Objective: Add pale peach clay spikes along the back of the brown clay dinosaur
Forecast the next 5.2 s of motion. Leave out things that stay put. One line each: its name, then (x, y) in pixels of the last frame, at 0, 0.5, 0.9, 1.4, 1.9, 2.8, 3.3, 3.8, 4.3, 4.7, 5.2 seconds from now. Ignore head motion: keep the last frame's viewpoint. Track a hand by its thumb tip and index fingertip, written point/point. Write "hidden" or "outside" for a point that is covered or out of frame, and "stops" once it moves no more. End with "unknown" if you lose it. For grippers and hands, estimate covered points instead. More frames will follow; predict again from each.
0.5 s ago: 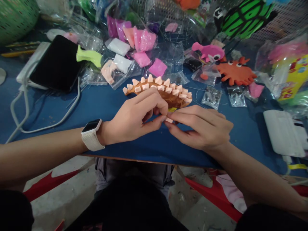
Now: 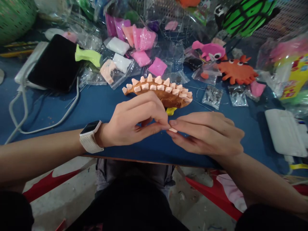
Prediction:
small pale peach clay spike: (173, 130) (173, 131) (172, 123) (166, 119) (167, 120) (167, 119) (168, 120) (169, 118) (173, 117) stops
left hand: (169, 124)/(166, 128) (169, 125)/(163, 128) (178, 139)/(164, 120) (176, 128)/(165, 119) (178, 127)/(166, 122) (177, 127)/(165, 121) (180, 129)/(165, 122) (178, 127)/(166, 121) (174, 119)/(164, 117) (169, 116)/(171, 116) (165, 115)/(172, 119)
right hand: (170, 125)/(168, 128) (169, 126)/(168, 129) (171, 119)/(169, 120) (168, 116)/(165, 118) (168, 118)/(167, 118) (168, 119)/(168, 118) (166, 118)/(165, 117) (169, 115)/(168, 118) (170, 113)/(171, 114) (168, 118)/(174, 111) (170, 116)/(169, 118)

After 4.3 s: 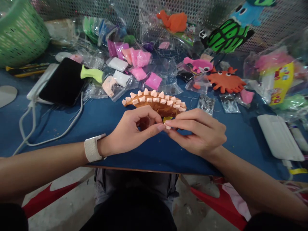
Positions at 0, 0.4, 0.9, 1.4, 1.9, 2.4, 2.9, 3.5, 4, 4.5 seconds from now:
small pale peach clay spike: (168, 127) (166, 124) (167, 126) (168, 127) (165, 127) (165, 127) (170, 136) (168, 139) stops
left hand: (169, 128)/(161, 126) (164, 126)/(166, 126) (161, 126)/(167, 128) (172, 133)/(169, 129) (170, 131)/(167, 130) (172, 134)/(167, 132) (170, 135)/(170, 137) (175, 151)/(166, 140) (176, 148)/(168, 142) (177, 148)/(166, 144)
right hand: (166, 123)/(166, 124) (164, 128)/(168, 122) (165, 126)/(164, 128) (169, 125)/(166, 128) (167, 128)/(165, 129) (167, 127)/(165, 127) (169, 133)/(168, 135) (168, 137)/(164, 137) (167, 138)/(165, 137) (162, 137)/(165, 137)

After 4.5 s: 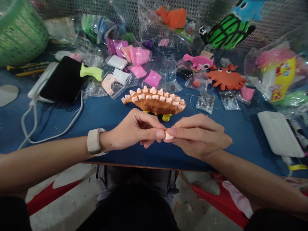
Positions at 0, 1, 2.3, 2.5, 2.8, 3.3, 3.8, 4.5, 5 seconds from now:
small pale peach clay spike: (168, 136) (167, 135) (168, 131) (168, 129) (168, 130) (169, 128) (169, 132) (166, 128) (166, 129)
left hand: (176, 143)/(165, 139) (172, 144)/(169, 136) (172, 141)/(168, 133) (171, 139)/(168, 131) (170, 134)/(165, 135) (170, 131)/(165, 132) (172, 139)/(165, 133) (174, 143)/(166, 132) (172, 141)/(167, 132)
right hand: (161, 133)/(164, 133) (164, 134)/(164, 133) (164, 130)/(165, 128) (165, 127)/(169, 127) (165, 126)/(168, 129) (165, 126)/(168, 127) (166, 129)/(166, 127) (165, 128)/(164, 126) (167, 128)/(163, 126)

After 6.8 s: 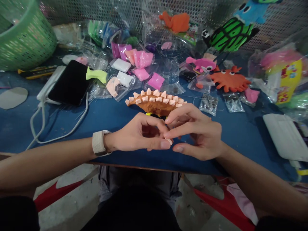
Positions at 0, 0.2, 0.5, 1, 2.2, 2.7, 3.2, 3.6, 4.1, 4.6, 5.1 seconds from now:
small pale peach clay spike: (169, 141) (169, 140) (170, 142) (170, 141) (150, 119) (140, 110) (138, 109) (156, 103) (158, 106) (158, 106) (140, 112)
left hand: (174, 148)/(167, 145) (175, 149)/(168, 147) (176, 151)/(168, 148) (176, 150)/(169, 145) (170, 178)/(164, 175) (169, 175)/(166, 174) (169, 172)/(163, 174) (157, 108)/(145, 117) (163, 113)/(160, 116) (166, 161)/(148, 154) (164, 164)/(153, 159)
right hand: (169, 149)/(164, 137) (170, 147)/(165, 133) (169, 149)/(163, 140) (169, 144)/(167, 139) (151, 118)/(148, 116) (145, 110)/(134, 107) (146, 109)/(135, 106) (156, 108)/(160, 99) (161, 110)/(161, 104) (162, 108)/(158, 107) (146, 112)/(135, 108)

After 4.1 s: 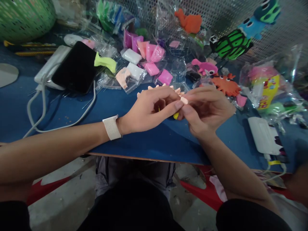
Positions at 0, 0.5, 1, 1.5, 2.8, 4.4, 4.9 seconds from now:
small pale peach clay spike: (184, 100) (181, 101) (157, 106) (153, 101) (152, 101) (155, 100) (155, 100)
clear bag of pale peach clay: (124, 78) (124, 78) (124, 78) (124, 78) (124, 78) (123, 79) (136, 65)
left hand: (196, 107)/(180, 110) (177, 154)/(158, 147) (172, 156)/(160, 152) (172, 155)/(162, 152) (170, 155)/(162, 153) (126, 83)/(135, 77) (140, 78)/(146, 56)
right hand: (183, 105)/(184, 99) (183, 103)/(178, 102) (159, 106)/(153, 101) (158, 102)/(156, 108) (156, 103)/(152, 104) unknown

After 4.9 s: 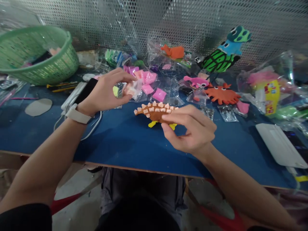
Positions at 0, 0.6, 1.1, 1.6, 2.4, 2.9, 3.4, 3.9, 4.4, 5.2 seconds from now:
clear bag of pale peach clay: (130, 90) (157, 116) (149, 112) stops
left hand: (134, 99)/(137, 84) (159, 122)/(167, 111) (160, 115)/(153, 115) (158, 114)/(152, 118) (158, 112)/(148, 118) (161, 111)/(149, 120) (158, 111)/(151, 117) (162, 113)/(143, 119) (161, 112)/(144, 119) (158, 111)/(148, 117)
right hand: (165, 121)/(163, 122) (168, 112)/(166, 113) (164, 111)/(163, 108) (160, 115)/(163, 116) (159, 114)/(163, 117) (163, 112)/(162, 112) (165, 112)/(163, 113) (160, 112)/(162, 113) (161, 112)/(162, 114) (162, 112)/(163, 116)

